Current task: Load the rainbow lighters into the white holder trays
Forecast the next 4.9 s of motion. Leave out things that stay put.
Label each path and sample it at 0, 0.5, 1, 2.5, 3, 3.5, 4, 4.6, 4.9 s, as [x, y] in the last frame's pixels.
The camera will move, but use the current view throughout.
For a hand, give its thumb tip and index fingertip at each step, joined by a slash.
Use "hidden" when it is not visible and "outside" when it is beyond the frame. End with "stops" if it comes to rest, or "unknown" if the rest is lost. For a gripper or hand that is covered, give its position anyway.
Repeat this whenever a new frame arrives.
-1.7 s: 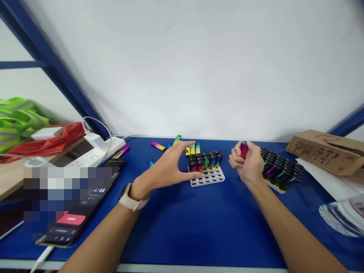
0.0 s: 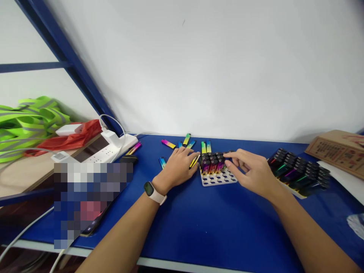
silver-gold lighter: [195, 161] [195, 149] [230, 166] [251, 154] [232, 163] [227, 165] stops
green-gold lighter: [204, 148] [204, 148] [204, 148] [204, 148] [204, 148] [204, 148] [192, 158] [193, 142] [229, 164]
left hand: [199, 162]/[200, 154] [195, 154]/[198, 147] [227, 185]/[215, 158] [214, 177]/[208, 148] [208, 164]/[203, 144] [213, 168]/[208, 148] [198, 159]/[195, 156] [195, 148]/[195, 141] [221, 175]/[230, 160]
right hand: [229, 163]/[223, 157] [231, 158]/[228, 158] [228, 162]/[226, 171] [252, 143]/[245, 156] [235, 161]/[235, 161] [230, 168]/[227, 164] [233, 163]/[238, 160] [233, 157]/[233, 166] [224, 166]/[221, 166]

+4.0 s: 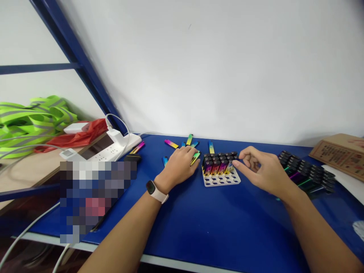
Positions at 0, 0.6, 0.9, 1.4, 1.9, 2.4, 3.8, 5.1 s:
green-gold lighter: [195, 159] [196, 142] [231, 164] [264, 149] [262, 153] [256, 153] [234, 165] hidden
blue-gold lighter: [212, 148] [212, 148] [212, 148] [212, 148] [212, 148] [212, 148] [212, 148] [248, 154]
left hand: [201, 159]/[198, 156] [197, 148]/[198, 141] [224, 175]/[233, 160] [216, 170]/[215, 153] [215, 170]/[213, 152] [214, 170]/[212, 152] [213, 174]/[203, 164] [212, 169]/[204, 160]
right hand: [235, 163]/[240, 161] [236, 158]/[235, 167] [227, 166]/[223, 166] [267, 137]/[254, 144] [264, 142]/[260, 157] [257, 144]/[253, 150] [215, 140]/[223, 145] [240, 151]/[242, 150]

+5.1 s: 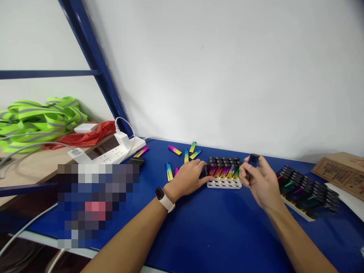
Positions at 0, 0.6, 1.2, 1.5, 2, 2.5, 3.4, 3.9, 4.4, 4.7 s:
blue-gold lighter: [252, 165] [254, 173] [238, 170] [224, 175] [214, 176] [209, 174] hidden hidden hidden hidden
blue-gold lighter: [196, 154] [196, 154] [196, 154] [196, 154] [197, 166] [198, 153] [245, 170] [252, 173] [246, 173] [240, 174]
left hand: [216, 178]/[207, 168] [214, 181]/[206, 172] [211, 189]/[204, 158] [208, 178]/[200, 161] [197, 170]/[197, 166] [198, 159]/[198, 154] [214, 184]/[209, 156] [215, 186]/[211, 158] [218, 188]/[210, 158] [218, 190]/[207, 154]
right hand: [244, 162]/[246, 162] [253, 160]/[251, 176] [235, 167]/[234, 170] [223, 176]/[222, 173] [214, 177]/[219, 168] [227, 173]/[223, 169] [251, 160]/[239, 164] [252, 162]/[248, 176] [251, 160]/[240, 171] [243, 163]/[234, 172]

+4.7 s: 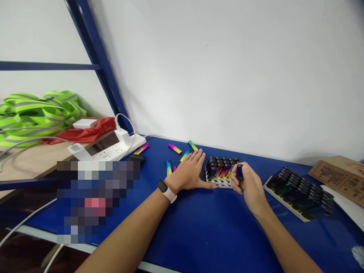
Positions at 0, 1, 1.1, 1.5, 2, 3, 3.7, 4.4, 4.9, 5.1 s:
blue-gold lighter: [240, 174] [224, 175] [221, 175] [218, 176] hidden hidden hidden hidden hidden hidden
green-gold lighter: [193, 146] [196, 160] [197, 162] [198, 167] [211, 158] [242, 169] [251, 176] [241, 172] [233, 174] [231, 174]
blue-gold lighter: [185, 155] [185, 155] [185, 155] [185, 155] [185, 155] [185, 155] [185, 155] [192, 157] [196, 164] [196, 166]
magenta-gold lighter: [175, 149] [175, 149] [175, 149] [175, 149] [175, 149] [175, 149] [175, 149] [180, 148] [184, 153] [186, 155]
left hand: [217, 189]/[207, 154] [202, 170]/[199, 172] [199, 170]/[198, 170] [198, 172]/[197, 170] [215, 165]/[216, 154] [209, 167]/[213, 163] [208, 167]/[213, 163] [195, 159]/[192, 158] [197, 166]/[194, 162] [199, 167]/[195, 164]
right hand: [243, 164]/[233, 172] [224, 176]/[224, 169] [222, 177]/[224, 170] [222, 178]/[225, 171] [229, 174]/[224, 167] [240, 164]/[238, 164] [251, 166]/[248, 180] [241, 166]/[238, 165] [233, 174]/[233, 169] [230, 175]/[234, 167]

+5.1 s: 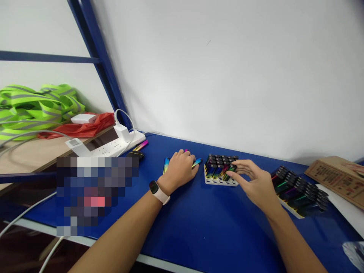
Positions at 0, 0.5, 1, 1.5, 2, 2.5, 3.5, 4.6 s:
blue-gold lighter: [196, 163] [196, 166] [199, 148] [234, 171] [258, 169] [257, 172] [235, 171] hidden
magenta-gold lighter: [186, 152] [187, 155] [187, 155] [187, 155] [187, 155] [190, 159] [194, 165] [216, 167]
left hand: [198, 165]/[194, 161] [195, 168]/[192, 168] [204, 152]/[197, 158] [228, 186]/[219, 181] [210, 163]/[208, 166] [203, 160]/[203, 163] [194, 166]/[195, 157] [224, 173]/[226, 159]
right hand: [229, 173]/[233, 165] [227, 172]/[228, 167] [239, 166]/[235, 168] [234, 168]/[228, 172] [267, 157]/[250, 171] [258, 159]/[254, 175] [233, 172]/[238, 166] [238, 169]/[233, 175]

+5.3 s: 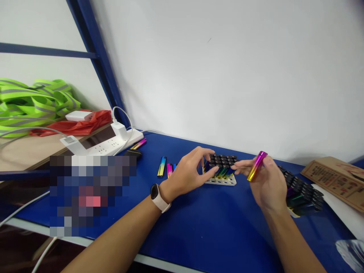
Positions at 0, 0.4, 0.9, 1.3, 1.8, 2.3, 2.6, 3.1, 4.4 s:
magenta-gold lighter: [257, 166] [259, 159] [260, 168] [259, 169] [252, 163] [238, 171] [238, 172] [235, 174] [235, 174]
blue-gold lighter: [175, 167] [175, 167] [175, 167] [175, 167] [175, 167] [175, 167] [175, 167] [175, 167] [202, 194]
magenta-gold lighter: [170, 171] [170, 171] [170, 171] [170, 171] [170, 171] [172, 178] [173, 181] [177, 182] [189, 181]
blue-gold lighter: [162, 166] [162, 166] [162, 166] [162, 166] [162, 166] [162, 166] [169, 182] [173, 183] [183, 182]
left hand: [216, 168]/[215, 154] [212, 171]/[211, 154] [211, 174]/[212, 154] [212, 174]/[212, 152] [208, 162]/[205, 147] [197, 148]/[195, 143] [181, 142]/[178, 146] [184, 149]/[184, 154] [188, 149]/[190, 152]
right hand: [262, 157]/[253, 165] [254, 156]/[247, 155] [264, 155]/[258, 173] [262, 157]/[257, 173] [246, 160]/[246, 165] [238, 171]/[238, 165] [238, 171]/[243, 165] [247, 164]/[250, 159] [204, 197]/[201, 188]

